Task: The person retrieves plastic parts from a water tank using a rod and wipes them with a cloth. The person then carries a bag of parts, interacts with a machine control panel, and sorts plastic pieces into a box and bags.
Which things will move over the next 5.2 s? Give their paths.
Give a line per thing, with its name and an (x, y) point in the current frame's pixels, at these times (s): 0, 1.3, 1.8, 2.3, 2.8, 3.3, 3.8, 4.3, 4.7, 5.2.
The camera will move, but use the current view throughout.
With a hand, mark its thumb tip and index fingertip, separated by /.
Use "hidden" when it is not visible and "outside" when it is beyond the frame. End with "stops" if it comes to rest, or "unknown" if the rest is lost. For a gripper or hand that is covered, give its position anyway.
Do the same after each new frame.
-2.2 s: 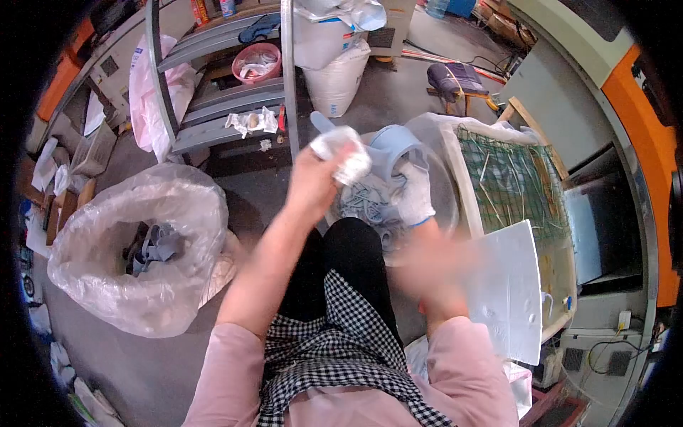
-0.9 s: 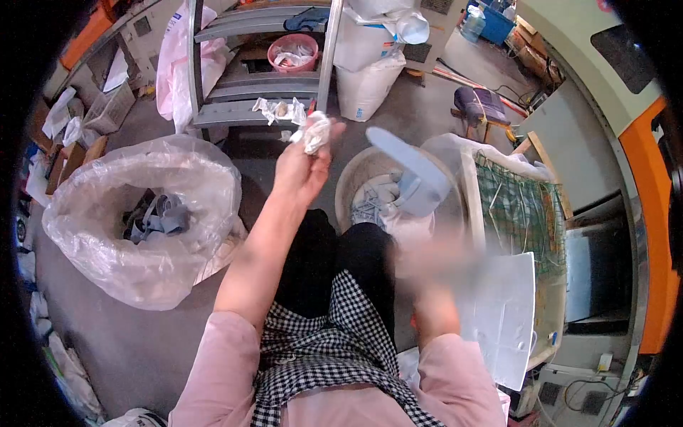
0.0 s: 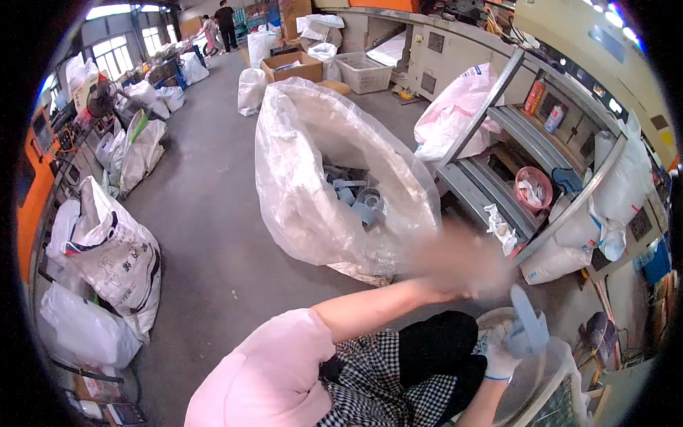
left hand: (482, 261)/(490, 269) outside outside outside outside stops
right hand: (522, 329)/(517, 314) outside outside outside unknown

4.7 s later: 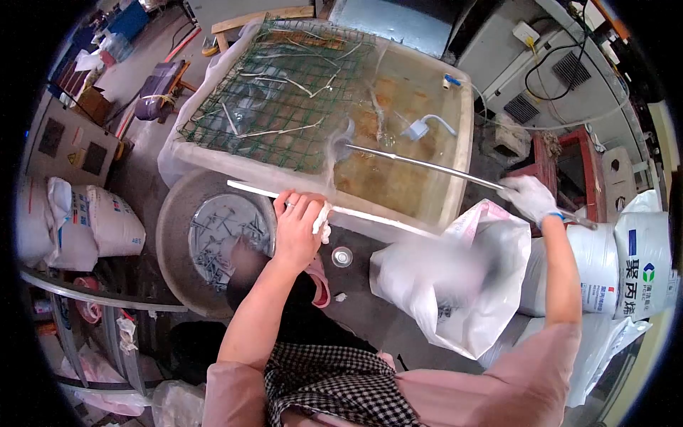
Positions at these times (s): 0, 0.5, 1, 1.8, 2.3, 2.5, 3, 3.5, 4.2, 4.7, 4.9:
white foam board: (336, 212) (331, 217) (328, 217) (325, 212) (349, 226) (349, 228) (345, 225) (333, 221) (325, 210) (334, 209) (328, 205)
long metal rod: (472, 178) (474, 197) (481, 194) (418, 163) (534, 201) (547, 215) (511, 206) (482, 173) (460, 166) (441, 152) (427, 147)
blue-grey plastic jug top with handle: (340, 146) (347, 137) (362, 121) hidden hidden hidden hidden hidden hidden hidden hidden
blue-grey plastic jug top with handle: (417, 129) (417, 129) (417, 129) (417, 129) (417, 129) (416, 137) (393, 124) (372, 118) hidden hidden hidden
right hand: (503, 192)/(503, 186) (510, 220)/(513, 212) (517, 223)/(520, 213) (414, 169)/(418, 164) (567, 232)/(568, 227) (581, 247)/(581, 248) (533, 228)/(534, 223) (485, 177)/(490, 178) (497, 183)/(495, 181) (448, 158)/(453, 160) (430, 153)/(437, 155)

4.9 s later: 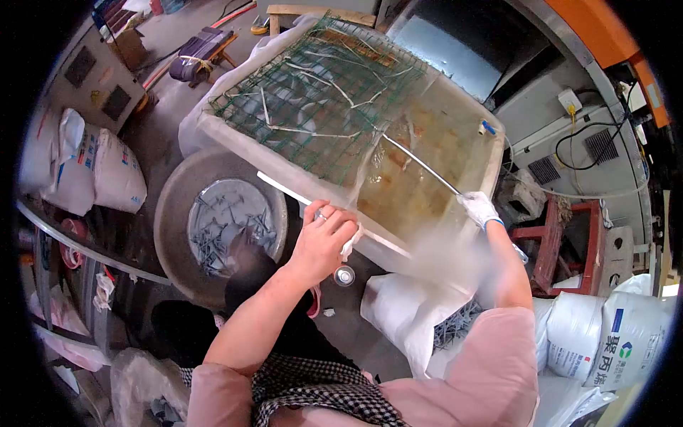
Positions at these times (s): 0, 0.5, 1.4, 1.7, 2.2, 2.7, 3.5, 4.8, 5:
white wiping cloth: (350, 241) (353, 244) (357, 243) (361, 241) (359, 240) (356, 237) (227, 219) (120, 279) (117, 281)
white foam board: (363, 233) (365, 236) (369, 237) (374, 234) (376, 234) (376, 231) (366, 219) stops
long metal rod: (457, 192) (471, 207) (460, 186) (455, 201) (408, 189) (458, 202) (464, 175) (316, 133) (316, 133)
left hand: (344, 240)/(350, 232) (346, 242)/(354, 234) (354, 243)/(356, 230) (356, 240)/(360, 229) (355, 235)/(362, 228) (353, 237)/(357, 227) (231, 208)/(237, 205) (115, 274)/(119, 268) (113, 276)/(116, 269)
right hand: (459, 199)/(463, 202) (483, 222)/(483, 223) (465, 194)/(469, 192) (478, 216)/(479, 213) (414, 197)/(416, 195) (483, 219)/(485, 211) (511, 219)/(514, 215) (223, 235)/(225, 231) (220, 233)/(222, 227)

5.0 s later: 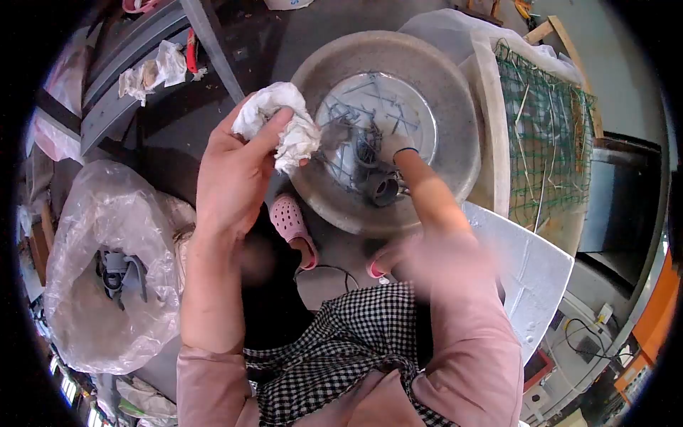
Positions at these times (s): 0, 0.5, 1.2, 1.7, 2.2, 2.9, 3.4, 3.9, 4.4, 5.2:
white wiping cloth: (280, 124) (327, 128) (488, 227) (458, 247) (499, 251) (514, 219) (528, 265) (483, 273) (464, 280) (461, 235)
blue-grey plastic jug top with handle: (369, 147) (411, 125) (491, 178) (504, 179) (500, 167) (503, 167) (522, 191) (503, 182) (529, 180) (538, 161)
left hand: (285, 108)/(294, 97) (334, 127)/(331, 104) (445, 239)/(504, 230) (427, 246)/(474, 233) (471, 258)/(519, 240) (478, 218)/(532, 203) (489, 268)/(545, 261) (435, 269)/(504, 262) (428, 281)/(480, 273) (450, 239)/(469, 216)
right hand: (382, 140)/(386, 135) (443, 118)/(419, 109) (514, 216)/(497, 195) (551, 210)/(537, 184) (537, 195)/(517, 193) (531, 206)/(514, 187) (533, 231)/(523, 211) (539, 226)/(526, 189) (562, 229)/(552, 188) (571, 201)/(575, 170)

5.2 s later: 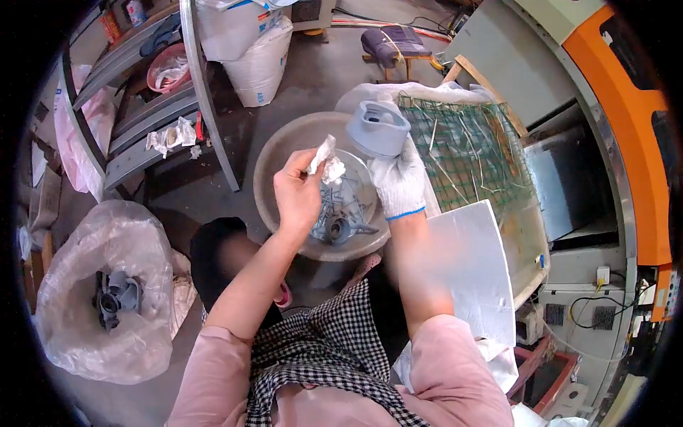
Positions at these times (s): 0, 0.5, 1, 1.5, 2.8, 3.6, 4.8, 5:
white wiping cloth: (327, 161) (313, 179) (280, 157) (306, 141) (184, 292) (215, 177) (299, 155) (339, 162)
blue-grey plastic jug top with handle: (378, 128) (390, 144) (368, 182) (354, 198) (111, 225) hidden hidden hidden
blue-grey plastic jug top with handle: (341, 230) (341, 230) (341, 230) (341, 230) hidden (327, 222) (310, 144) (317, 139)
left hand: (321, 164)/(325, 149) (304, 188)/(314, 164) (275, 161)/(278, 142) (283, 150)/(299, 118) (183, 292)/(179, 283) (209, 179)/(210, 170) (286, 161)/(294, 140) (322, 174)/(335, 147)
right hand: (404, 134)/(394, 117) (408, 139)/(394, 125) (380, 181)/(380, 153) (359, 188)/(350, 187) (105, 181)/(96, 192) (332, 216)/(336, 209) (358, 141)/(345, 130) (355, 148)/(345, 143)

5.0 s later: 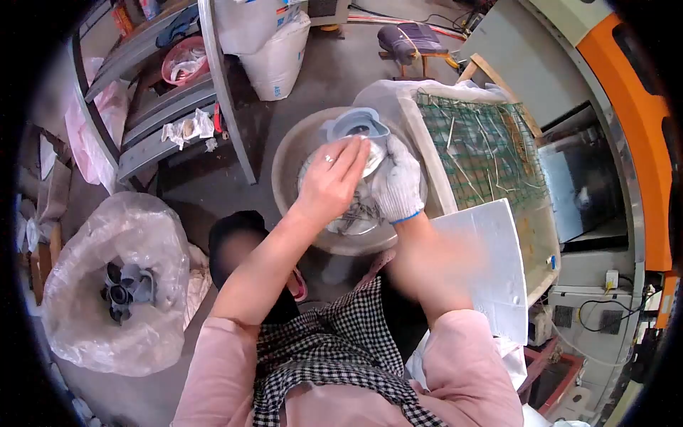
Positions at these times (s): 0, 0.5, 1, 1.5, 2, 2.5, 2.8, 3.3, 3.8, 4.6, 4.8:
white wiping cloth: (370, 157) (310, 160) (361, 147) (315, 131) (389, 140) (352, 154) (370, 153) (329, 164) (362, 152) (354, 167) (371, 194)
blue-grey plastic jug top with handle: (360, 132) (373, 133) (371, 133) (383, 135) (372, 131) (378, 136) (367, 135) (406, 150) (392, 161) (394, 159) (389, 159)
left hand: (352, 167)/(368, 142) (302, 169)/(307, 145) (355, 148)/(354, 141) (313, 133)/(312, 117) (377, 159)/(389, 135) (342, 170)/(359, 147) (360, 177)/(376, 161) (328, 166)/(323, 149) (357, 156)/(356, 146) (357, 165)/(351, 157) (375, 193)/(370, 186)
right hand: (384, 144)/(373, 138) (408, 135)/(395, 121) (383, 145)/(377, 138) (410, 139)/(403, 126) (393, 152)/(388, 138) (407, 140)/(396, 125) (405, 146)/(392, 133) (426, 143)/(409, 129) (413, 148)/(399, 133) (398, 149)/(395, 135) (404, 151)/(403, 140)

